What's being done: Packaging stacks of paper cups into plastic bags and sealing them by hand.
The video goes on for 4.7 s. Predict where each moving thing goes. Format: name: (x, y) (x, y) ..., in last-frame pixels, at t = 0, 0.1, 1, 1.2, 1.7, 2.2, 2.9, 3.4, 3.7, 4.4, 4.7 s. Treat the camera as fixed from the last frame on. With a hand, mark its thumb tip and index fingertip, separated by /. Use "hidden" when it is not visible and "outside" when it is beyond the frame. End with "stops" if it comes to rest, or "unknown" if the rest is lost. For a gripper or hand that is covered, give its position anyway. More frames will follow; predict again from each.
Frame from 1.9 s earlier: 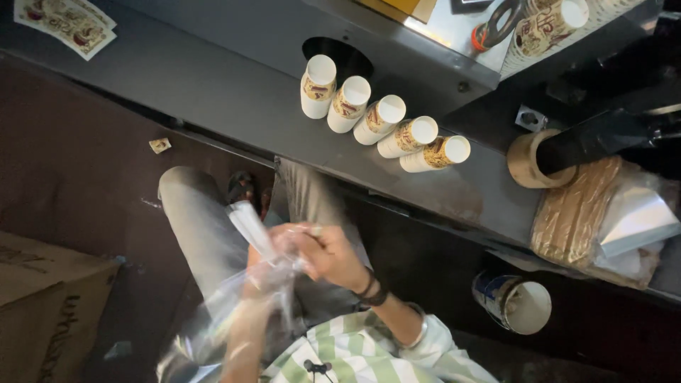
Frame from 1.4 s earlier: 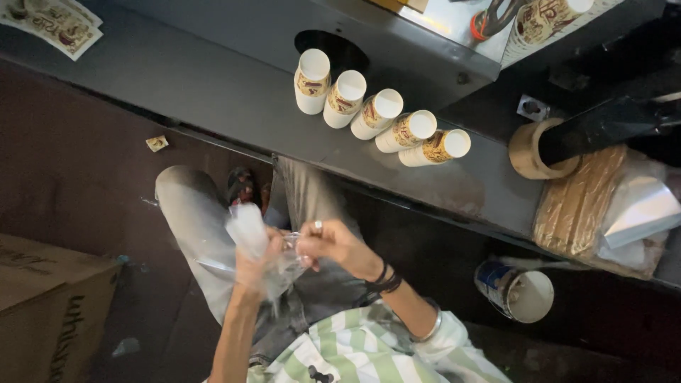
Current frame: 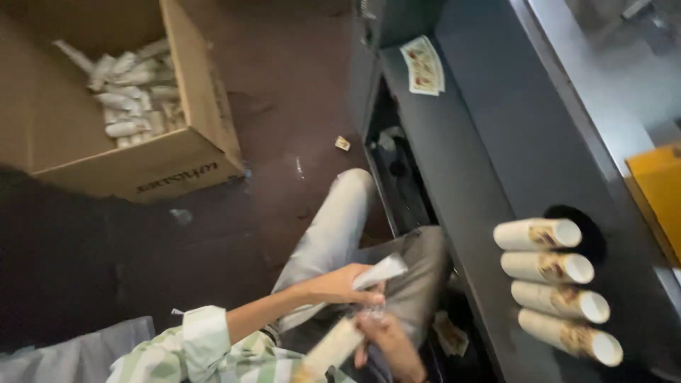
bundle of clear plastic bags: (377, 276) (359, 274) (316, 241) (366, 273) (362, 263) (360, 255) (365, 260) (384, 294) (408, 301) (433, 283) (394, 278)
short stack of paper cups: (330, 349) (341, 316) (125, 58) stops
short stack of paper cups: (569, 336) (569, 336) (569, 336) (569, 336) (569, 336) (569, 336) (569, 336) (569, 336) (569, 336) (430, 340) (374, 357)
clear plastic bag: (338, 342) (353, 310) hidden hidden hidden hidden hidden hidden hidden hidden hidden
clear plastic bag: hidden hidden hidden hidden hidden (370, 292) (358, 299) (369, 327) (447, 351) (470, 350) (413, 352)
left hand: (383, 303)/(382, 296) (365, 299)/(375, 289) (330, 242)/(333, 228) (366, 286)/(372, 245) (370, 274)/(373, 261) (381, 288)/(383, 283) (385, 280)/(391, 279) (380, 316)/(379, 319) (414, 332)/(414, 334) (443, 307)/(442, 308) (399, 308)/(400, 300)
right hand: (373, 315)/(360, 315) (394, 284)/(379, 292) (398, 286)/(390, 277) (394, 285)/(389, 275) (418, 281)/(417, 279) (410, 278)/(416, 270) (401, 279)/(396, 264) (383, 317)/(378, 316) (426, 353)/(421, 350) (468, 327)/(464, 324) (385, 323)/(374, 331)

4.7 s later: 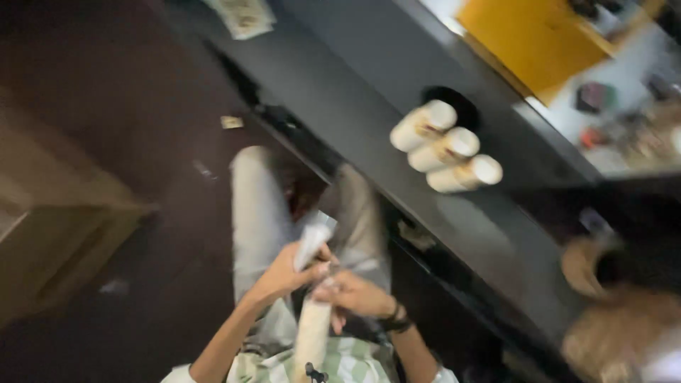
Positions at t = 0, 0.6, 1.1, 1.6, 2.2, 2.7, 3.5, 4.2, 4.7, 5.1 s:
bundle of clear plastic bags: (311, 245) (216, 272) (241, 278) (293, 254) (293, 256) (311, 313) (326, 235) (262, 254) (136, 296) (230, 221)
short stack of paper cups: (313, 335) (232, 297) outside outside hidden hidden hidden hidden hidden hidden
short stack of paper cups: (464, 174) (464, 174) (464, 174) (464, 174) (464, 174) (464, 174) (319, 279) (304, 307) hidden hidden
stack of printed paper cups: (621, 143) (621, 143) (621, 143) (621, 143) (621, 143) (621, 143) (621, 143) (621, 143) (615, 146) (523, 202)
clear plastic bag: (314, 328) (230, 298) outside outside hidden hidden hidden hidden hidden hidden
clear plastic bag: hidden hidden hidden hidden (315, 272) (350, 296) (315, 284) (304, 300) hidden hidden
left hand: (326, 268)/(328, 258) (232, 274)/(230, 263) (269, 268)/(258, 230) (298, 264)/(301, 265) (312, 258)/(316, 262) (349, 305)/(350, 297) (342, 247)/(350, 248) (274, 281)/(275, 260) (132, 285)/(146, 271) (235, 206)/(248, 201)
right hand: (324, 288)/(322, 300) (300, 258)/(297, 235) (273, 266)/(273, 260) (314, 252)/(318, 258) (346, 248)/(339, 251) (352, 315)/(344, 304) (364, 253)/(360, 244) (331, 278)/(327, 244) (533, 177)/(598, 162) (485, 209)/(514, 199)

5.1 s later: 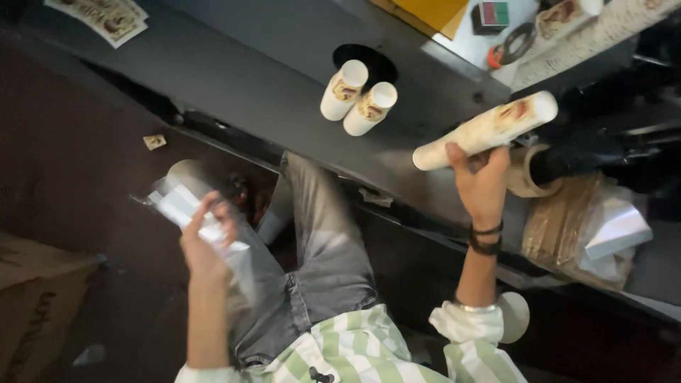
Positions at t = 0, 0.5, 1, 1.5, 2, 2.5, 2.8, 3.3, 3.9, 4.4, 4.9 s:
bundle of clear plastic bags: (202, 223) (248, 228) (251, 228) (252, 233) (252, 222) (252, 223) (256, 224) (257, 224) (259, 217) (256, 228) (298, 251)
stack of printed paper cups: (484, 131) (424, 117) (434, 112) (403, 123) stops
short stack of paper cups: hidden hidden hidden (451, 147) (436, 145) (436, 145) (436, 145) (436, 145) (436, 145) (428, 137) (422, 147)
left hand: (202, 206)/(215, 198) (248, 195)/(252, 189) (250, 195)/(254, 190) (250, 197)/(255, 192) (253, 190)/(257, 184) (251, 190)/(254, 186) (254, 191)/(258, 186) (258, 191)/(260, 188) (258, 186)/(261, 183) (251, 197)/(254, 193) (305, 259)/(293, 224)
right hand: (449, 147)/(476, 130) (399, 137)/(420, 115) (412, 130)/(436, 110) (431, 157)/(464, 138) (628, 95)/outside outside (455, 149)/(496, 129) (456, 151)/(491, 125) (628, 45)/outside (396, 165)/(440, 145) (307, 234)/(312, 230)

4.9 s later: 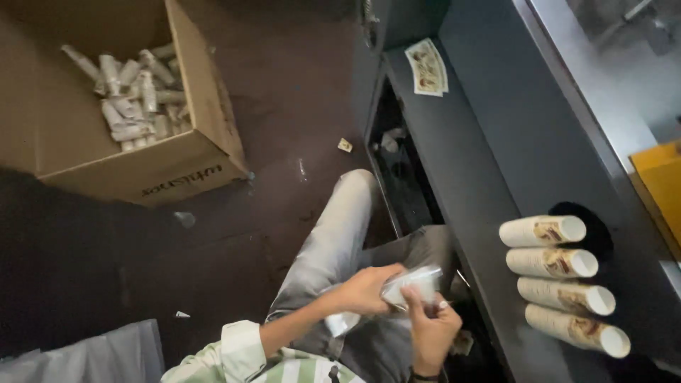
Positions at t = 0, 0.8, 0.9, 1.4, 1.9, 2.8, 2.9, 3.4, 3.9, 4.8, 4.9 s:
bundle of clear plastic bags: (392, 295) (371, 257) (380, 264) (381, 266) (430, 309) (355, 281) (354, 286) (350, 282) (283, 232) (371, 275) (373, 275)
short stack of paper cups: (577, 330) (577, 330) (577, 330) (577, 330) (577, 330) (345, 339) (349, 319) (330, 328) (70, 106) stops
clear plastic bag: hidden (368, 310) (319, 309) (384, 303) (490, 369) (333, 340) (337, 320) (318, 331) (70, 106) stops
left hand: (393, 305)/(408, 273) (390, 275)/(396, 277) (396, 280)/(402, 280) (400, 288)/(398, 288) (459, 328)/(455, 329) (379, 302)/(381, 293) (377, 302)/(381, 290) (366, 286)/(373, 282) (301, 230)/(305, 211) (391, 286)/(394, 279) (390, 283)/(395, 281)
right hand: (409, 289)/(412, 290) (415, 281)/(410, 270) (417, 279)/(411, 267) (432, 291)/(415, 286) (493, 353)/(488, 350) (428, 298)/(416, 297) (428, 283)/(413, 284) (384, 293)/(391, 271) (398, 279)/(400, 264) (410, 280)/(408, 289) (407, 282)/(404, 286)

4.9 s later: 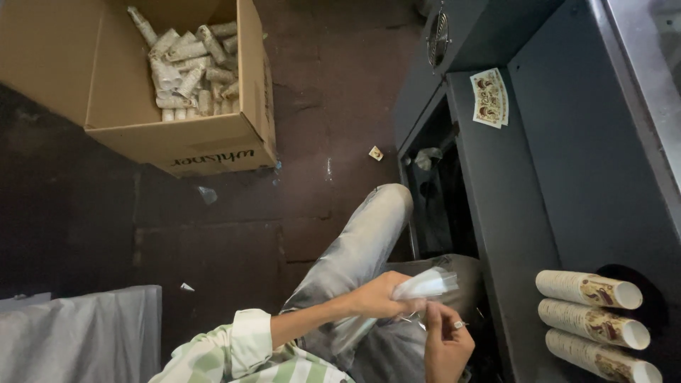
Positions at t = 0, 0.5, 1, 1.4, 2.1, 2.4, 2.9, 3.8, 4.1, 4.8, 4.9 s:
bundle of clear plastic bags: (404, 293) (402, 300) (403, 293) (419, 356) (441, 350) (411, 296) (409, 311) (404, 298) (401, 290) (409, 304) (406, 308)
stack of printed paper cups: (601, 359) (601, 359) (601, 359) (601, 359) outside (342, 347) (405, 349) (199, 39) (199, 39) hidden hidden
clear plastic bag: (413, 316) (368, 295) (404, 332) outside (483, 379) (352, 348) (406, 349) (199, 39) (199, 39) hidden hidden
clear plastic bag: hidden hidden hidden hidden hidden hidden hidden hidden (416, 322) (419, 332) (413, 341)
left hand: (422, 306)/(425, 304) (427, 311)/(432, 304) (422, 317)/(423, 316) (426, 374)/(424, 370) (477, 346)/(471, 341) (421, 325)/(417, 323) (424, 324)/(433, 320) (408, 325)/(422, 289) (417, 305)/(415, 306) (426, 318)/(429, 321) (424, 324)/(423, 326)
right hand: (433, 308)/(427, 311) (434, 313)/(434, 296) (437, 334)/(430, 327) outside/(423, 376) outside (395, 344)/(373, 342) (452, 318)/(448, 304) (420, 307)/(426, 302) (438, 315)/(429, 322) (459, 329)/(445, 325) (455, 339)/(442, 340)

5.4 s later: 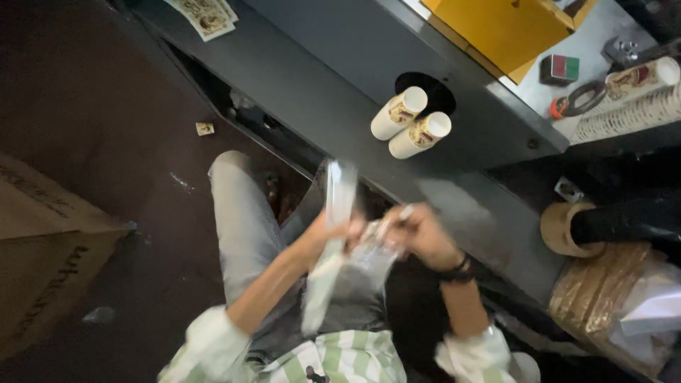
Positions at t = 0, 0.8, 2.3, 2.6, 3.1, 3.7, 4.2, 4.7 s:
bundle of clear plastic bags: (332, 234) (305, 238) (254, 252) (256, 230) (259, 236) stops
short stack of paper cups: (419, 135) (281, 317) hidden hidden hidden hidden hidden hidden
tall stack of paper cups: (628, 115) (628, 115) (654, 144) (565, 185) (464, 113) (514, 118) (561, 150) (449, 154)
clear plastic bag: (367, 261) (289, 312) hidden hidden hidden hidden hidden hidden
left hand: (360, 230)/(364, 225) (321, 251)/(321, 254) (239, 212)/(253, 208) (258, 205)/(269, 200) (262, 207)/(272, 203) stops
right hand: (388, 236)/(384, 236) (311, 294)/(305, 301) (590, 142)/(661, 153) (506, 194)/(537, 175) (417, 148)/(437, 124) (432, 142)/(472, 101) (459, 155)/(504, 123) (434, 167)/(469, 136)

